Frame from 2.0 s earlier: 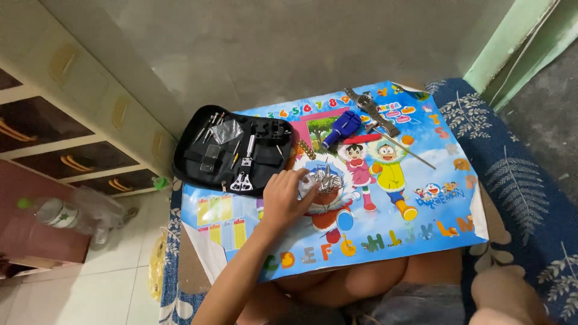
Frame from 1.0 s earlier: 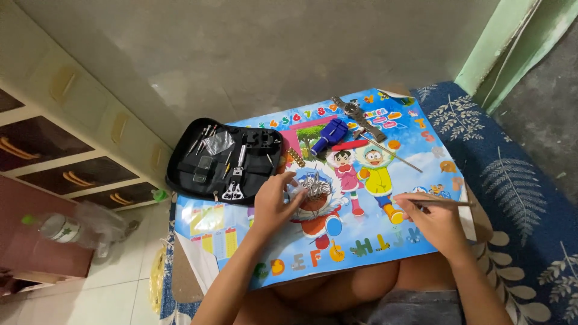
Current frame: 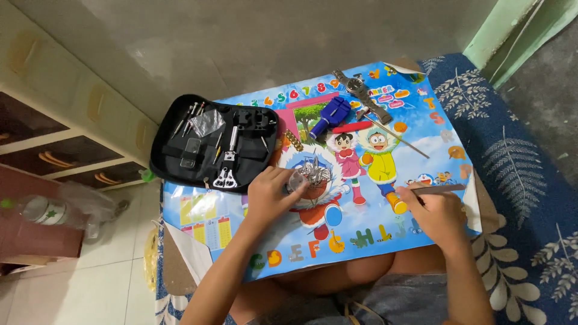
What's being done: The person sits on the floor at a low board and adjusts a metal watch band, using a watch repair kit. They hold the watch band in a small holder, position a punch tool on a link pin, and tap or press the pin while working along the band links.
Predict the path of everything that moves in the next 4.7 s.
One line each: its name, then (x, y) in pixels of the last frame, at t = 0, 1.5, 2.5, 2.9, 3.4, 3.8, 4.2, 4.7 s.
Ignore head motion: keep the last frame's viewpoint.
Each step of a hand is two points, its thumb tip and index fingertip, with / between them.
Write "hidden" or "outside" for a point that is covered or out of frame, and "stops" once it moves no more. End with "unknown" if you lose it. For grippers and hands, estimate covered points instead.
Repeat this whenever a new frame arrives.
metal tweezers: (432, 190) (418, 171) (401, 181) (361, 194) (340, 175) (319, 154) (314, 151) (334, 143)
small clear plastic container: (296, 182) (298, 184) (297, 184) (300, 188) (305, 195) stops
left hand: (307, 184)/(297, 175) (308, 184)/(298, 177) (309, 186)/(299, 175) (310, 189)/(300, 178) (313, 198)/(303, 188) (315, 197)/(303, 189) (312, 194)/(301, 190) (298, 197)/(294, 198)
right hand: (400, 186)/(409, 206) (392, 177)/(406, 208) (391, 178)/(397, 207) (329, 189)/(352, 219) (311, 183)/(335, 206) (304, 176)/(326, 188) (302, 171)/(324, 188) (314, 160)/(341, 179)

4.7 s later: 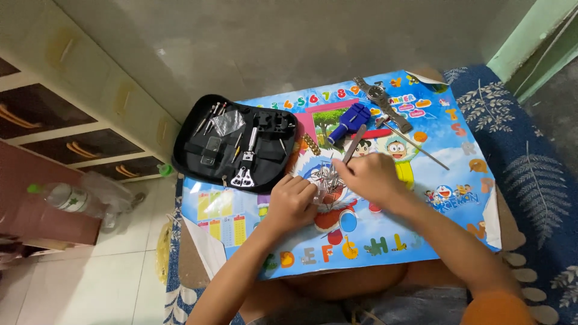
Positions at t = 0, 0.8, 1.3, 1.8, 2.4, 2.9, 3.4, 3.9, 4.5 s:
metal tweezers: (351, 148) (361, 143) (358, 146) (356, 146) (354, 147) (357, 147) (371, 174) (363, 177) (355, 183)
left hand: (313, 200)/(309, 200) (307, 191)/(308, 194) (309, 190)/(311, 192) (321, 196)/(313, 193) (325, 196)/(313, 191) (321, 196)/(314, 191) (322, 194)/(310, 189) stops
right hand: (331, 164)/(357, 184) (350, 156)/(372, 167) (341, 156)/(360, 167) (340, 156)/(357, 164) (340, 158)/(356, 166) (343, 154)/(358, 166) (336, 175)/(330, 183) (330, 177)/(324, 185) (325, 183)/(322, 190)

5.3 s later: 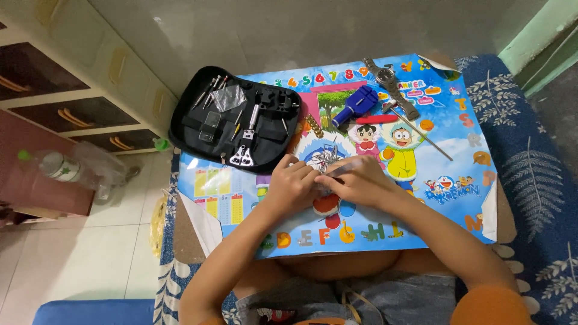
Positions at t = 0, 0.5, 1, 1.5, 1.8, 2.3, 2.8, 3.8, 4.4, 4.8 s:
metal tweezers: (344, 169) (351, 160) (358, 149) (355, 148) (351, 148) (351, 147) (351, 147) (362, 163) (394, 205) (414, 278)
small clear plastic container: (319, 177) (322, 178) (316, 171) (316, 171) (316, 171) (318, 170) (319, 171) (321, 175) (312, 175) (308, 168)
left hand: (320, 178)/(316, 181) (317, 176)/(313, 181) (308, 170)/(308, 176) (315, 169)/(311, 174) (316, 170)/(309, 177) (316, 169)/(309, 176) (315, 171)/(310, 176) (319, 176)/(311, 178) (315, 176)/(304, 178) (306, 163)/(293, 173)
right hand: (317, 174)/(337, 185) (329, 162)/(337, 175) (343, 151)/(356, 159) (341, 148)/(359, 159) (336, 149)/(353, 160) (338, 158)/(358, 174) (340, 156)/(357, 173) (335, 160)/(347, 179) (378, 187)/(363, 177) (418, 255)/(429, 235)

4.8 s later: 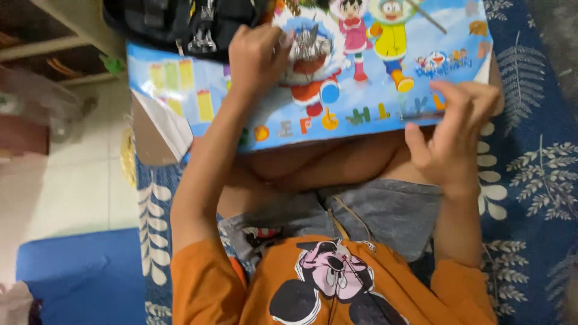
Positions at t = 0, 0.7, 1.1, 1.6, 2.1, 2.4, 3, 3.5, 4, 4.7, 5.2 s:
small clear plastic container: (289, 43) (295, 48) (295, 47) (295, 48) (294, 49) (287, 47) (300, 65) (305, 73) (304, 70) (294, 58) (293, 64)
left hand: (287, 36)/(272, 50) (277, 47)/(274, 56) (288, 46)/(282, 54) (285, 46)/(280, 60) (284, 49)/(277, 60) (302, 46)/(286, 46) (307, 76)/(307, 52) (302, 75)/(308, 71) (305, 72)/(307, 62) (302, 59)/(300, 45) (301, 63)/(301, 47)
right hand: (417, 116)/(433, 85) (357, 193)/(352, 193) (359, 210)/(357, 209) (344, 213)/(344, 203) (340, 191)/(344, 188) (345, 116)/(348, 111) (307, 51)/(313, 44) (309, 58)/(307, 55) (307, 55)/(303, 50) (384, 16)/outside (412, 123)/(417, 65)

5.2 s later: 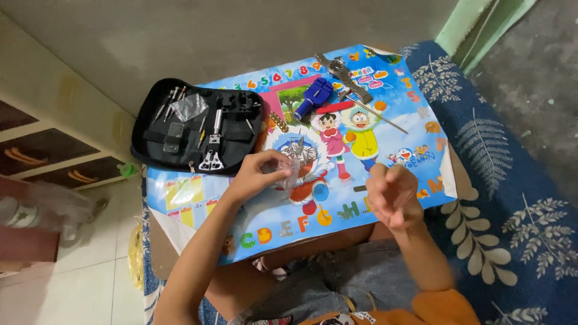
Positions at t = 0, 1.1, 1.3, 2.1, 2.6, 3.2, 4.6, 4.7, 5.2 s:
metal tweezers: (363, 188) (363, 188) (383, 184) (342, 124) (335, 123) (321, 124) hidden hidden hidden
right hand: (394, 226)/(386, 178) (373, 179)/(374, 175) (374, 194)/(374, 178) (326, 127)/(327, 119) (329, 129)/(332, 120) (325, 134)/(333, 143) (425, 285)/(409, 269) (433, 287)/(418, 271) (465, 303)/(454, 288)

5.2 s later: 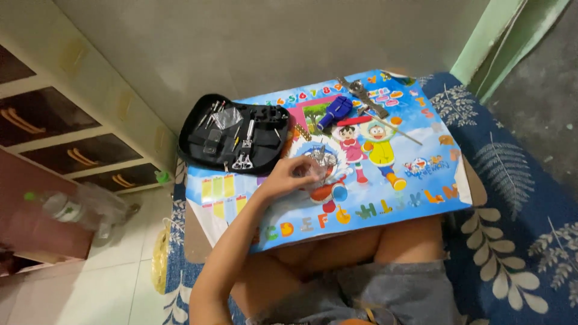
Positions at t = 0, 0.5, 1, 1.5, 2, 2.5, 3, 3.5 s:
metal tweezers: hidden hidden (378, 148) (351, 144) (344, 139) (350, 139) (347, 141) (345, 143)
small clear plastic container: (312, 173) (312, 176) (313, 179) (315, 185) (312, 180) (312, 191) (313, 190) (303, 177)
left hand: (320, 181)/(318, 167) (322, 181)/(321, 167) (318, 184)/(317, 171) (322, 194)/(318, 180) (319, 190)/(315, 180) (309, 201)/(311, 186) (317, 201)/(313, 187) (308, 183)/(303, 185)

